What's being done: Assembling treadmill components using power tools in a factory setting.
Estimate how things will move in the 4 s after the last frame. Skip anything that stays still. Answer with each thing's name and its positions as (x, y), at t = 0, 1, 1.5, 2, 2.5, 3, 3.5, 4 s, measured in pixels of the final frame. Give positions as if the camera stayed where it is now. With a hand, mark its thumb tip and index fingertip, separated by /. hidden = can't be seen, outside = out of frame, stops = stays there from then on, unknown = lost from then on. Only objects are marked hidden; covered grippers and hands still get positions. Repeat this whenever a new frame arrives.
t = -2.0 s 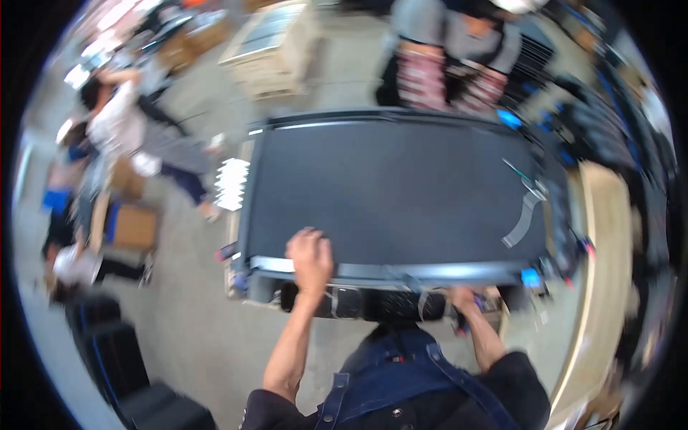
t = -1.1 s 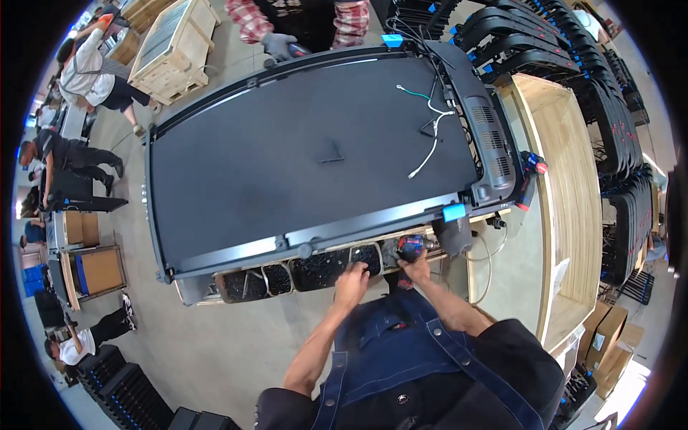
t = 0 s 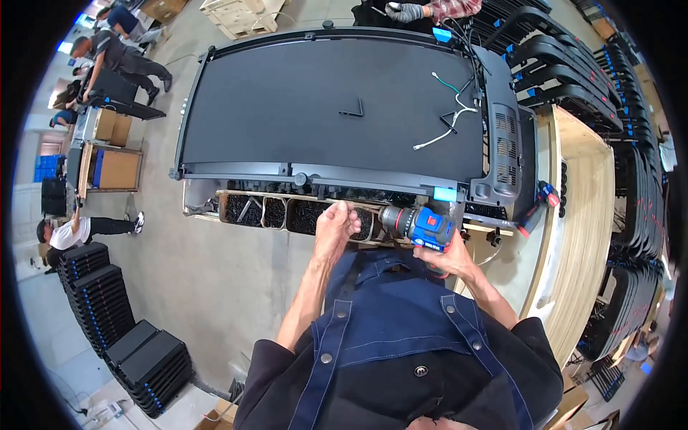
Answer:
blue and red cordless drill: (423, 227) (442, 237) (490, 239) (489, 234) (482, 224) (464, 190) (456, 188) (433, 177)
black L-shaped plastic piece: (447, 120) (447, 120) (440, 115) (408, 185) (422, 185) hidden hidden hidden
left hand: (341, 203)/(352, 208) (384, 167)/(394, 184) (443, 118)/(441, 107) (392, 182)/(383, 181) (418, 178)/(419, 174) stops
right hand: (419, 252)/(419, 234) (424, 256)/(430, 235) (463, 252)/(469, 241) (464, 249)/(468, 232) (464, 247)/(468, 227) (473, 219)/(474, 210) (470, 215)/(467, 200) (471, 204)/(471, 190)

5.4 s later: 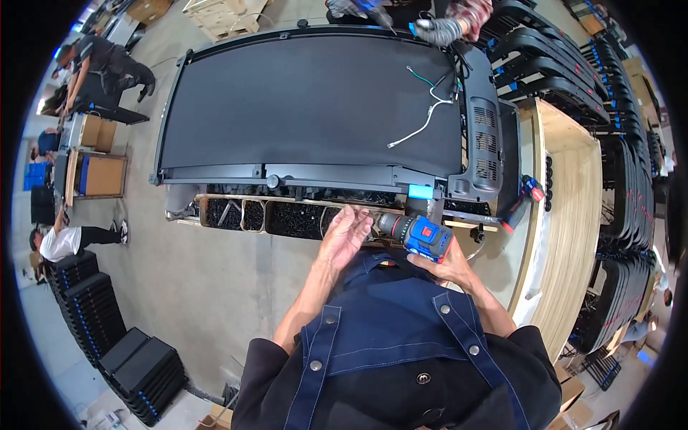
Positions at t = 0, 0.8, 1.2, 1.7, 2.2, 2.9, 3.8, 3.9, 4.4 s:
assembled black treadmill base: (328, 113) (328, 113) (328, 113) (328, 113) (328, 113) (328, 113) (315, 121) (315, 122) (218, 126)
blue and red cordless drill: (419, 235) (430, 246) (443, 219) (435, 197) (431, 195) (379, 243) hidden hidden hidden
left hand: (348, 208)/(357, 209) (377, 200)/(380, 210) (398, 198)/(409, 209) (402, 198)/(414, 206) (352, 214)/(351, 210) (281, 197)/(286, 182) (269, 198)/(262, 175) (272, 188)/(264, 168) (142, 252)/(101, 208)
right hand: (412, 261)/(413, 238) (422, 265)/(426, 241) (433, 246)/(442, 227) (446, 220)/(447, 205) (449, 212)/(441, 190) (382, 265)/(394, 249) unknown

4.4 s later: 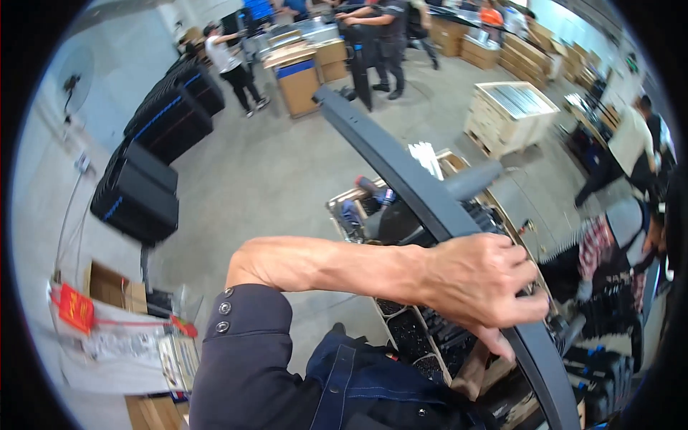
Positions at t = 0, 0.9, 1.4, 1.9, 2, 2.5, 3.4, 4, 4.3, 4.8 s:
assembled black treadmill base: (457, 231) (321, 129) (315, 111) (291, 95) (286, 92) (286, 57) (303, 85) stops
left hand: (492, 350)/(519, 296) (219, 93)/(218, 61) (265, 95)/(276, 98) (258, 101)/(263, 103) (258, 93)/(262, 95) (260, 85)/(263, 86) (282, 120)/(280, 125) (288, 158)/(283, 158) (295, 195)/(295, 196) (330, 241)/(328, 242)
right hand: (446, 287)/(441, 281) (319, 168)/(315, 174) (328, 107)/(321, 112) (338, 88)/(331, 92) (339, 85)/(332, 90) (322, 60)/(319, 64) (290, 152)/(289, 155) (234, 219)/(235, 220) (245, 231)/(246, 233) (312, 312)/(308, 309)

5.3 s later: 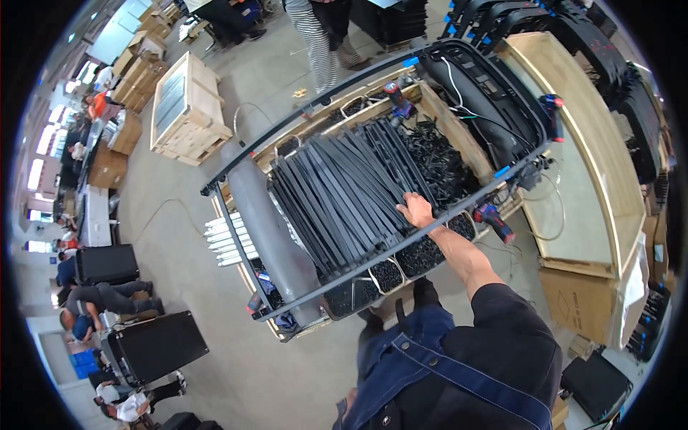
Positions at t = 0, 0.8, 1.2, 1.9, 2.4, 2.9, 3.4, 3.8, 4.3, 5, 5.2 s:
long black support bar: (396, 188) (382, 172) (443, 269) (413, 212) (366, 174) (368, 186) (369, 190) (383, 203) (388, 217) hidden hidden
running deck board with belt: hidden (356, 28) (356, 28) (356, 28) (340, 153) (352, 163) (349, 162) (356, 161) (357, 159) (341, 168) (353, 172)
left hand: (350, 385)/(349, 387) (379, 367)/(381, 364) (390, 308)/(399, 302) (350, 215)/(341, 202) (247, 199)/(271, 192) (276, 207)/(288, 203) (275, 176)/(293, 170) (307, 216)/(318, 213) (312, 226)/(324, 226) (305, 259)/(309, 259) (303, 266)/(306, 270)
right hand: (401, 205)/(408, 198) (397, 187)/(397, 197) (473, 298)/(476, 305) (455, 252)/(446, 235) (380, 195)/(374, 178) (377, 206)/(374, 195) (379, 210)/(382, 211) (384, 214)/(383, 211) (380, 217)/(379, 211) (506, 128)/(508, 139) (516, 136)/(521, 150)

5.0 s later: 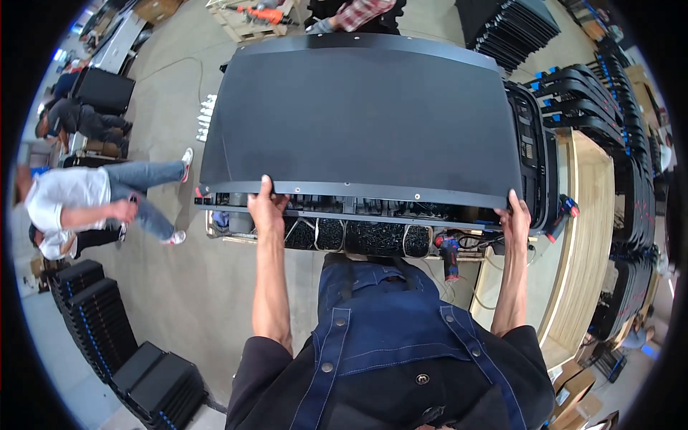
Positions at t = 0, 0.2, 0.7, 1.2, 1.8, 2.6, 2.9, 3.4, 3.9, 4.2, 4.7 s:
running deck board with belt: (355, 120) (362, 130) (362, 132) (358, 123) (367, 141) (354, 129) stops
pneumatic screwdriver with hose: hidden hidden hidden hidden hidden (530, 247) (527, 255) (557, 284) (513, 311) (470, 272) (444, 239)
left hand: (270, 175)/(273, 177) (264, 180)/(264, 185) (268, 197)/(275, 202) (264, 208)/(277, 212) (255, 200)/(262, 194) (284, 254)/(284, 256) (322, 296)/(316, 298) (303, 240)/(302, 241) (317, 229)/(311, 232) (312, 230)/(308, 229) (367, 269)/(373, 260)
right hand: (514, 193)/(509, 203) (518, 206)/(513, 220) (511, 214)/(516, 225) (504, 220)/(511, 219) (499, 229)/(505, 225) (517, 253)/(529, 257) (513, 246)/(515, 246) (571, 288)/(567, 283) (534, 303)/(530, 280) (479, 264)/(483, 235) (456, 225)/(454, 200)

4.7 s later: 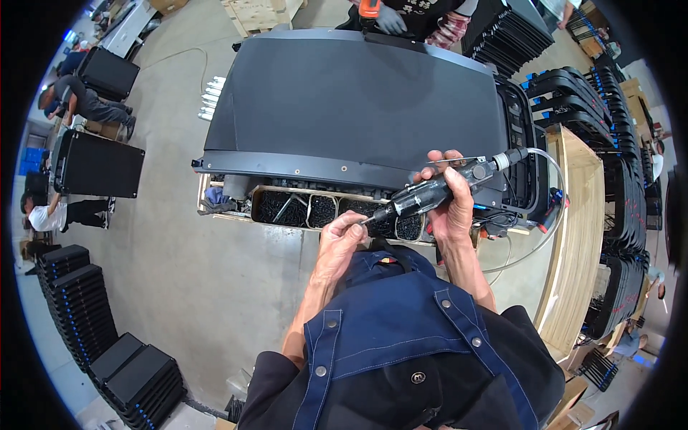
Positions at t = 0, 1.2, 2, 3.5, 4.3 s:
running deck board with belt: (355, 111) (355, 111) (342, 110) (333, 116) (317, 120)
pneumatic screwdriver with hose: (439, 189) (366, 127) (378, 134) (355, 130) (430, 159)
left hand: (360, 227)/(365, 221) (334, 172)/(351, 181) (269, 166)/(269, 159) (269, 168)/(269, 159) (278, 185)/(280, 183)
right hand: (450, 171)/(447, 153) (321, 148)/(319, 124) (334, 152)/(336, 125) (322, 157)/(312, 137) (359, 181)/(376, 149)

